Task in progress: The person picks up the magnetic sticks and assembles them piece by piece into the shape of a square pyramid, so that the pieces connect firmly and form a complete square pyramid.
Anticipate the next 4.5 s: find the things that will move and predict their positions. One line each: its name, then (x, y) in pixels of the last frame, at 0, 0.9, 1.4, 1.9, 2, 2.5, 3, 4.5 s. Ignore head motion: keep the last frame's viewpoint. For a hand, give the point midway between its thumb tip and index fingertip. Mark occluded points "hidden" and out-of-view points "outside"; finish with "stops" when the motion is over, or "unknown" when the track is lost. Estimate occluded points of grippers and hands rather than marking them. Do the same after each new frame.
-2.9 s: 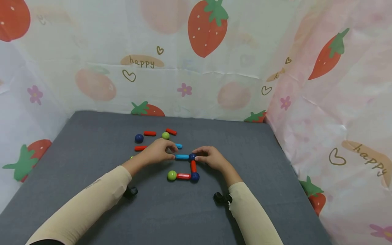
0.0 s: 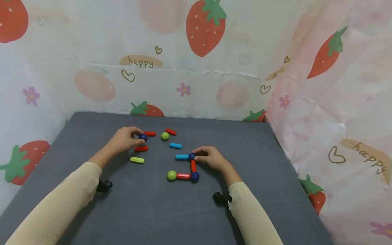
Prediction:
dark blue magnetic ball: (143, 138) (163, 153) (169, 156) stops
left hand: (146, 138) (165, 151) (170, 153) (172, 153) (172, 154) (172, 153) (173, 152) (175, 144)

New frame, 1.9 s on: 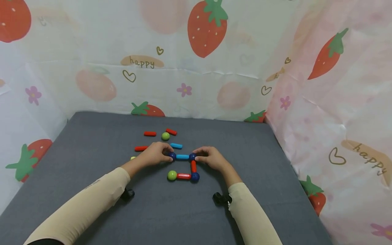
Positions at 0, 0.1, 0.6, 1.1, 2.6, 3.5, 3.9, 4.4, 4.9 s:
light blue magnetic stick: (176, 146) (176, 146) (176, 146) (176, 146) (177, 146) (176, 141) (170, 142) (164, 148) (167, 159)
left hand: (173, 154) (173, 154) (173, 153) (173, 152) (176, 144) (175, 141) (169, 142) (164, 148) (166, 160)

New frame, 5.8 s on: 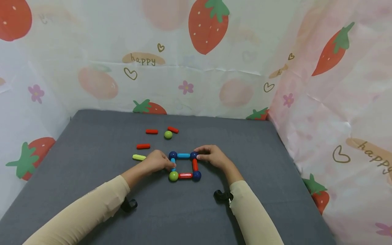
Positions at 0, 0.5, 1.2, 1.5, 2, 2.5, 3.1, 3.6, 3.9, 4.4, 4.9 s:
left hand: (173, 164) (173, 165) (172, 164) (167, 159) (158, 153) (148, 152) (144, 153) (142, 155) (142, 156) (144, 153) (150, 151)

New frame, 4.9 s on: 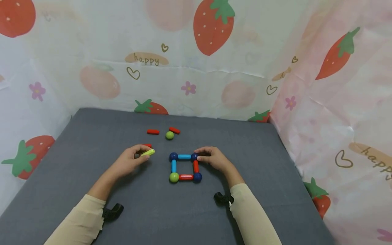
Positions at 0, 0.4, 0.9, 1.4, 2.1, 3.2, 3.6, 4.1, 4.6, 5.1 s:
dark blue magnetic ball: (173, 157) (173, 157) (173, 157) (173, 157) (173, 157) (169, 160) (167, 161) (166, 167) (169, 171) (172, 174)
light blue magnetic stick: (174, 166) (174, 166) (174, 166) (174, 166) (174, 166) (171, 169) (171, 170) (175, 173) (180, 174) (183, 176)
yellow-green magnetic stick: (148, 153) (160, 156) (170, 164) (175, 170) (174, 171) (175, 173) (177, 175) (185, 174) (191, 172) (195, 172)
left hand: (151, 152) (161, 155) (171, 162) (174, 168) (169, 160) (170, 157) (168, 159) (168, 163) (170, 167) (172, 171)
right hand: (193, 153) (193, 153) (194, 153) (194, 153) (194, 153) (195, 151) (196, 164) (195, 159) (194, 154) (193, 153)

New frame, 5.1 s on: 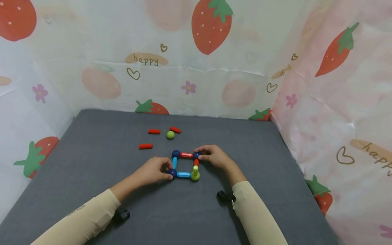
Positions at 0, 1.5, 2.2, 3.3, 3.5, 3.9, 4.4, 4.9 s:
red magnetic stick: (146, 146) (146, 146) (147, 146) (149, 142) (151, 144) (160, 149) (168, 159) (172, 166)
left hand: (172, 170) (151, 143) (150, 144) (151, 143) (153, 145) (161, 149) (169, 157) (172, 164)

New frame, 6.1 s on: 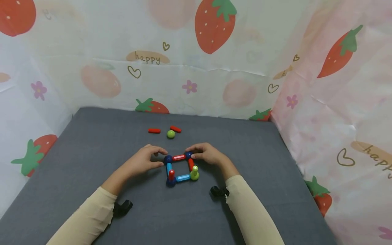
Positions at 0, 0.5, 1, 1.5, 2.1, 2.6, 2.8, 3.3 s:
dark blue magnetic ball: (171, 182) (170, 184) (170, 184) (172, 184) (173, 184) (182, 184) (187, 183) (195, 182)
light blue magnetic stick: (183, 178) (181, 178) (181, 178) (183, 177) (184, 177) (189, 174) (193, 172) (197, 170)
yellow-green magnetic stick: (195, 170) (193, 169) (193, 169) (194, 167) (194, 167) (196, 161) (198, 159) (200, 157)
red magnetic stick: (171, 175) (170, 177) (171, 178) (173, 177) (174, 178) (183, 177) (188, 177) (197, 177)
left hand: (166, 157) (165, 159) (165, 160) (165, 161) (165, 161) (166, 165) (168, 167) (173, 172)
right hand: (186, 151) (183, 150) (193, 154) (192, 166) (191, 167) (193, 162) (194, 160) (197, 157)

